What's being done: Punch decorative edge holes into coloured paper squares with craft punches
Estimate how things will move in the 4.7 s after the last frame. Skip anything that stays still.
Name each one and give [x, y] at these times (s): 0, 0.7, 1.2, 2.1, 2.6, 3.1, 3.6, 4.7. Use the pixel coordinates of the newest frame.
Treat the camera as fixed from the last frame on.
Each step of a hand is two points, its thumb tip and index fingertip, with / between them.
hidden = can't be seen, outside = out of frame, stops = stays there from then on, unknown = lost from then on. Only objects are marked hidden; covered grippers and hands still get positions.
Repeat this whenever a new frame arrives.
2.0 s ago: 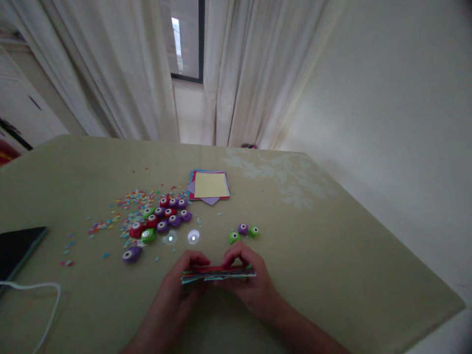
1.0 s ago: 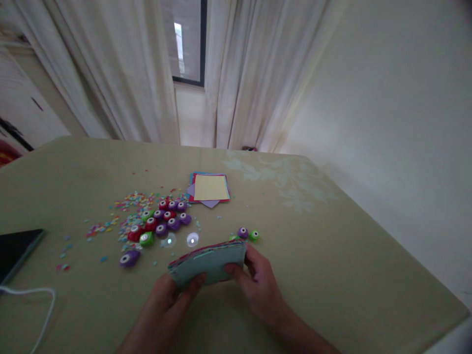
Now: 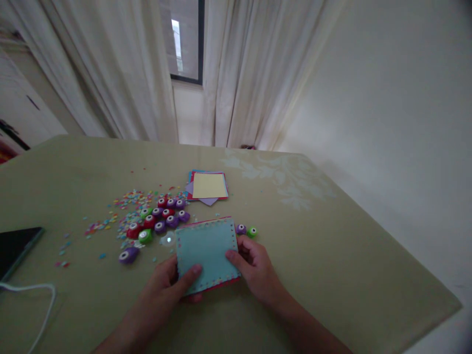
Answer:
stack of punched paper squares, light blue on top: [208, 256] [285, 195] stops
yellow paper square: [209, 185] [209, 185] [209, 185] [214, 177] [213, 179] [211, 273] [212, 272] [219, 265]
left hand: [201, 262]/[201, 260] [171, 243]/[174, 237] [188, 250]/[194, 249] [189, 253]/[195, 252] [192, 255]/[197, 252] [199, 259]/[201, 265] [192, 251]/[197, 263] [187, 251]/[194, 257]
right hand: [225, 252]/[226, 255] [291, 187]/[294, 192] [265, 187]/[263, 182] [224, 186]/[225, 188] [216, 186]/[222, 190] [224, 259]/[241, 268] [232, 252]/[246, 266] [237, 250]/[247, 263]

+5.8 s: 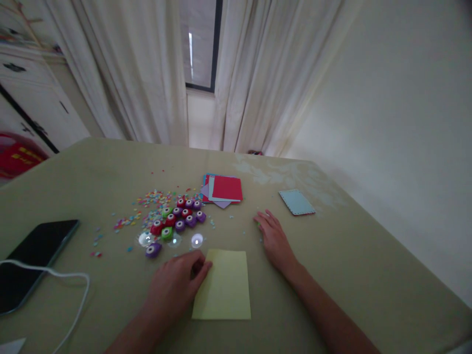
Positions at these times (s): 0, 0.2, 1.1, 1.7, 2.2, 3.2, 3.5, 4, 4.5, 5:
yellow paper square: [223, 284] [222, 279] [218, 258] [219, 243] [214, 254] [210, 249] [209, 247] [208, 247] [214, 248] [213, 247]
purple craft punch: [200, 216] [200, 216] [237, 240] [242, 254] [242, 252] [237, 245] [238, 249] [237, 256] [237, 255] [238, 259]
left hand: [209, 263]/[202, 275] [205, 260]/[200, 273] [201, 249]/[206, 238] [207, 266]/[207, 242] [215, 280]/[217, 265] [211, 263]/[213, 254] [211, 264]/[213, 254] [211, 266]/[213, 250] [209, 270]/[219, 247] [210, 269]/[219, 246]
right hand: [262, 227]/[250, 220] [262, 223]/[252, 215] [236, 239]/[234, 233] [240, 258]/[238, 250] [241, 257]/[238, 249] [236, 250]/[235, 244] [237, 256]/[237, 248] [238, 262]/[235, 250] stops

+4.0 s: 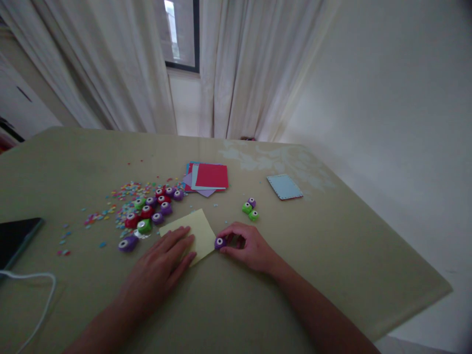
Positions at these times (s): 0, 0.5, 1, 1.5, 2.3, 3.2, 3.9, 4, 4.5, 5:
right hand: [219, 249]/[217, 238] [220, 247]/[214, 239] [222, 250]/[215, 241] [222, 251]/[217, 241] [222, 252]/[217, 242] [221, 253]/[217, 244] [213, 252]/[229, 242] [214, 252]/[231, 241] [213, 254]/[236, 240] [236, 244]/[232, 240]

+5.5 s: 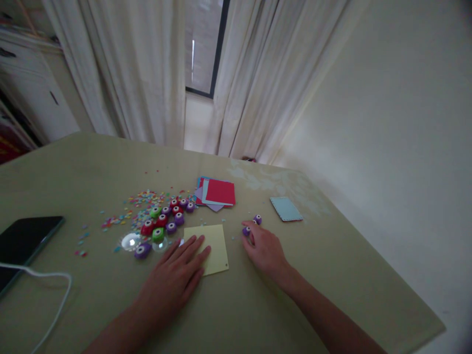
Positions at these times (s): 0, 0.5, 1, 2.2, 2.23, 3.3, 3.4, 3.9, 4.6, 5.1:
purple craft punch: [171, 228] [170, 229] [225, 232] [230, 245] [230, 246] [230, 247] [229, 248] [228, 251] [226, 254] [226, 255]
left hand: [200, 268]/[212, 249] [198, 277]/[204, 265] [198, 277]/[210, 253] [201, 273]/[207, 245] [201, 274]/[207, 245] [202, 273]/[206, 244] [202, 273]/[206, 243] [198, 274]/[207, 243] stops
right hand: [243, 238]/[239, 227] [167, 235]/[165, 228] [225, 239]/[223, 234] [228, 254]/[230, 244] [228, 254]/[229, 244] [229, 255]/[229, 244] [229, 255]/[228, 244] [228, 257]/[226, 246] [228, 258]/[225, 250] [228, 259]/[225, 251]

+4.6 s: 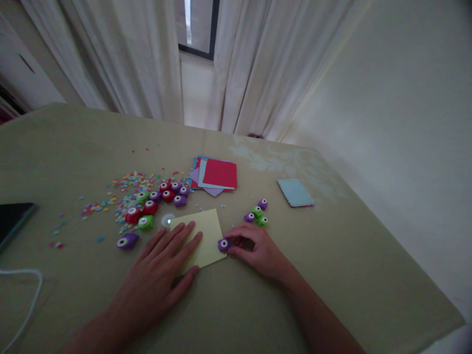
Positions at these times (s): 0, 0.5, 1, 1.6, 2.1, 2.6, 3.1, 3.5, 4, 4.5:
yellow paper square: [199, 240] [192, 243] [192, 243] [192, 243] [192, 243] [192, 243] [192, 243] [198, 269] [193, 255] [198, 249]
purple craft punch: [223, 245] [224, 246] [224, 246] hidden hidden hidden [244, 216] [240, 219] stops
purple craft punch: [179, 201] [179, 201] [179, 201] [179, 201] [179, 201] [179, 201] [179, 201] [180, 200] [224, 225] [224, 240]
left hand: [194, 267]/[204, 234] [194, 267]/[204, 234] [195, 266]/[204, 233] [246, 229]/[253, 209] [263, 216]/[273, 210] [236, 215]/[244, 213] [196, 254]/[202, 229] [199, 266]/[203, 238] [196, 265]/[201, 236] [196, 265]/[202, 230]
right hand: [226, 249]/[223, 240] [226, 251]/[223, 241] [226, 251]/[223, 242] [217, 240]/[230, 242] [213, 228]/[218, 223] [220, 237]/[230, 237] [233, 218]/[237, 221] [177, 213]/[170, 197] [227, 226]/[220, 223] [225, 243]/[223, 235]

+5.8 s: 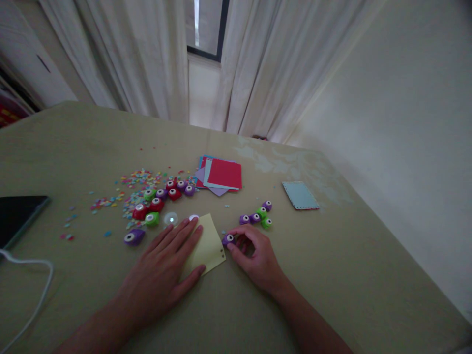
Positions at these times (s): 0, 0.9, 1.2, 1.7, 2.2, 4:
purple craft punch: [228, 240] [222, 248] [222, 248] [222, 247] [223, 248] [244, 211]
right hand: [230, 245]/[227, 237] [224, 250]/[220, 242] [224, 251]/[219, 243] [227, 243]/[226, 234] [218, 248]/[224, 238] unknown

